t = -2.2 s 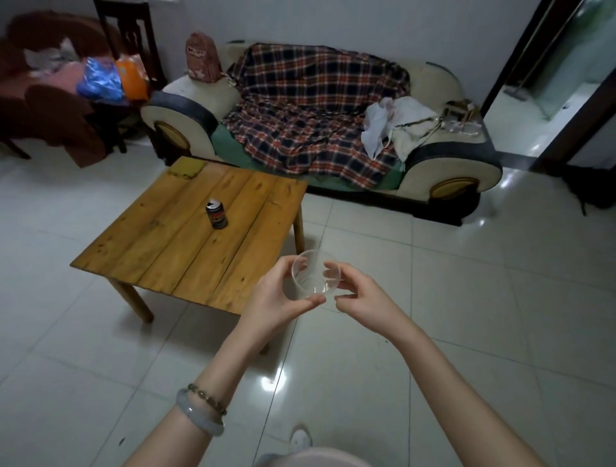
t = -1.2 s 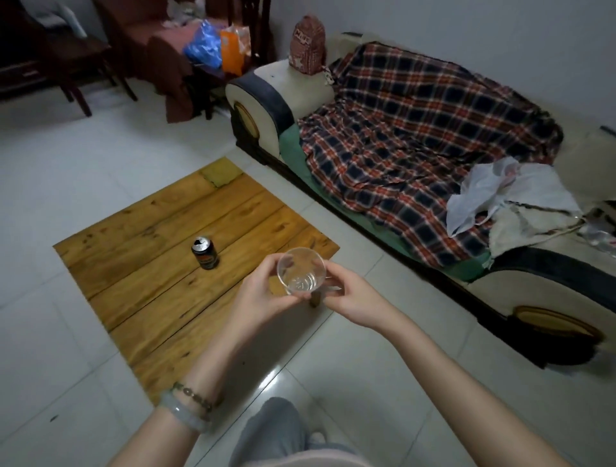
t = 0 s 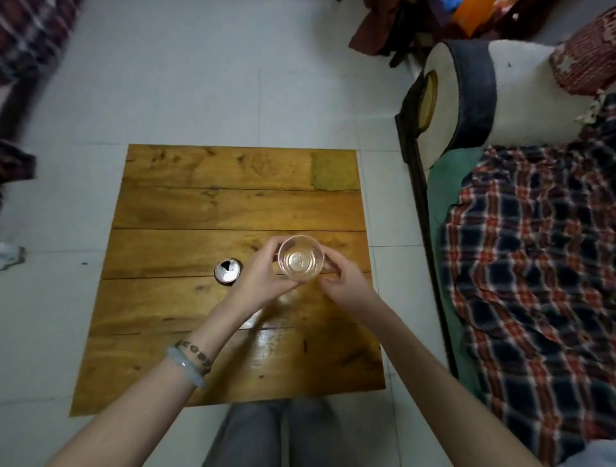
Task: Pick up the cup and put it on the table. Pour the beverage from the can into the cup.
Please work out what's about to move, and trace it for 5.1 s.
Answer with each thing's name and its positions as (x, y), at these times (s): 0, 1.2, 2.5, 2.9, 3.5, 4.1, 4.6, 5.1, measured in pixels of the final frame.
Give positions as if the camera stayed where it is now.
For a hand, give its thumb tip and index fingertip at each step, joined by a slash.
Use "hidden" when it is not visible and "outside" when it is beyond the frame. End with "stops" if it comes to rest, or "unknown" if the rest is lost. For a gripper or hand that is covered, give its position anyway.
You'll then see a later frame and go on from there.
clear plastic cup: (300, 258) (292, 274) stops
blue Pepsi can: (229, 272) (229, 272) (230, 274) (224, 255) (293, 249) (328, 269) (323, 267) (320, 264)
left hand: (308, 280)/(296, 243) (296, 293)/(279, 260) (219, 283)/(214, 263) (203, 279)/(202, 252) (258, 268)/(274, 253) (303, 291)/(316, 275) (301, 293)/(314, 277) (304, 288)/(317, 274)
right hand: (322, 283)/(311, 247) (316, 285)/(304, 263) (229, 295)/(240, 261) (209, 280)/(227, 242) (278, 271)/(290, 233) (319, 290)/(322, 254) (321, 290)/(318, 254) (320, 285)/(317, 253)

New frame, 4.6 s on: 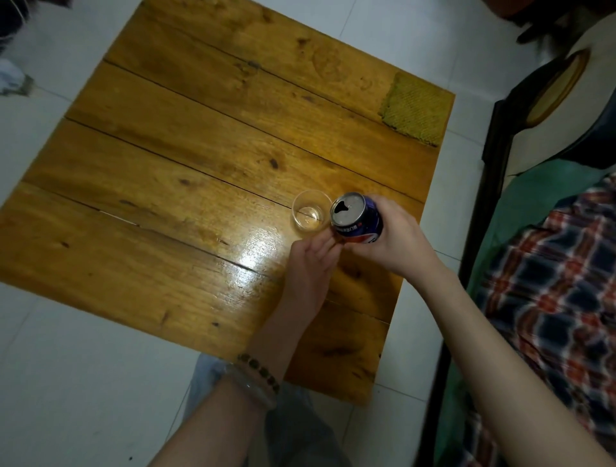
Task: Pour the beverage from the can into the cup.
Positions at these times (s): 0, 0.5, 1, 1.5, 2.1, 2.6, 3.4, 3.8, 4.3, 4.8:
blue Pepsi can: (356, 219) (353, 213) (353, 210) (351, 208) (351, 205) (351, 204) (353, 204) stops
left hand: (312, 239)/(338, 226) (319, 235)/(344, 224) (325, 234)/(350, 225) (328, 231)/(343, 225) (320, 236)/(338, 227) (316, 235)/(338, 225) (319, 234)/(341, 225) stops
right hand: (342, 247)/(358, 196) (343, 240)/(357, 195) (346, 238)/(359, 189) (346, 235)/(357, 185) (345, 233)/(355, 183) (346, 232)/(355, 181) (347, 233)/(357, 183) stops

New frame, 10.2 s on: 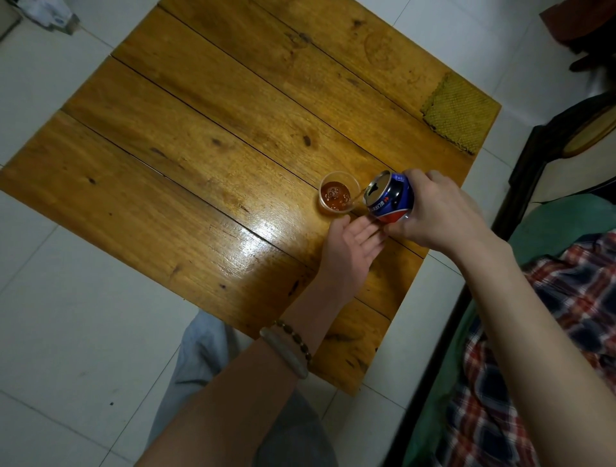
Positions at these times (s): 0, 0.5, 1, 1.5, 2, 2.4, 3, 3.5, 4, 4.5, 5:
blue Pepsi can: (390, 196) (387, 195) (387, 193) (388, 194) (390, 195) (389, 194) (384, 192) (384, 192) (385, 193) (378, 186) (380, 189)
right hand: (380, 227)/(399, 176) (377, 225)/(396, 173) (377, 224)/(396, 171) (379, 226)/(398, 173) (382, 227)/(400, 172) (381, 226)/(400, 172) (375, 226)/(394, 172) (375, 225)/(394, 174) (375, 224)/(396, 170) (369, 218)/(391, 162) (370, 220)/(393, 165)

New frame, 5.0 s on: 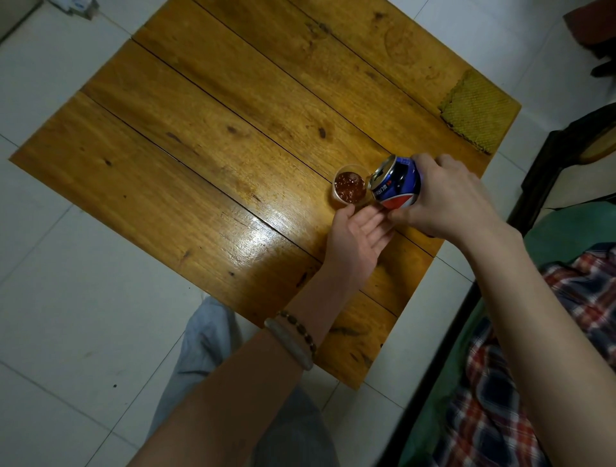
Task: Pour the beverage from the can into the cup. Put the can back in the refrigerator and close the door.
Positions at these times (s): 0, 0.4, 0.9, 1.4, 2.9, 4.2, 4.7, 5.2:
blue Pepsi can: (396, 182) (396, 184) (397, 182) (394, 166) (289, 153) hidden hidden hidden
left hand: (355, 207)/(380, 207) (356, 207)/(381, 207) (355, 205)/(381, 204) (332, 176)/(364, 162) (289, 174)/(288, 129) unknown
right hand: (384, 214)/(410, 159) (385, 215)/(411, 160) (385, 211)/(412, 159) (363, 186)/(396, 129) (288, 190)/(298, 144) unknown

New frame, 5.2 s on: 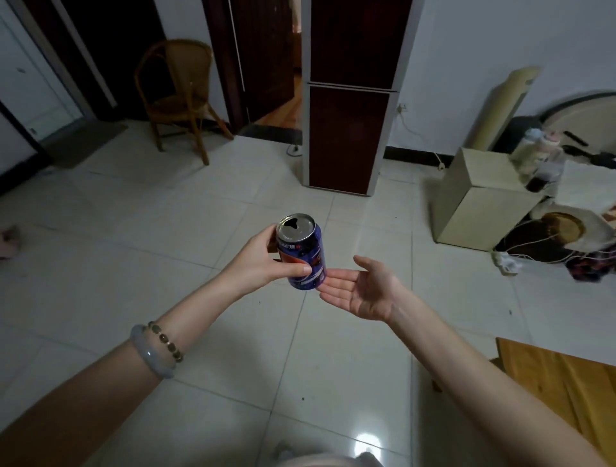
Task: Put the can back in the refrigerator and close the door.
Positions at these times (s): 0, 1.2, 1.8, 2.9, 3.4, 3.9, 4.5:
blue Pepsi can: (301, 251) (278, 95) (280, 51) (308, 26) (294, 18) (289, 19) (286, 13)
dark red upper refrigerator door: (358, 43) (358, 43) (358, 43) (358, 43) (358, 43) outside outside
left hand: (310, 271)/(302, 233) (282, 100)/(279, 89) (282, 58)/(282, 43) (311, 26)/(309, 25) (297, 20)/(296, 17) (290, 24)/(290, 15) (289, 15)/(289, 11)
right hand: (349, 259)/(321, 278) (309, 109)/(292, 118) (304, 64)/(290, 71) (324, 39)/(316, 43) (311, 12)/(308, 8) outside (305, 2)/outside

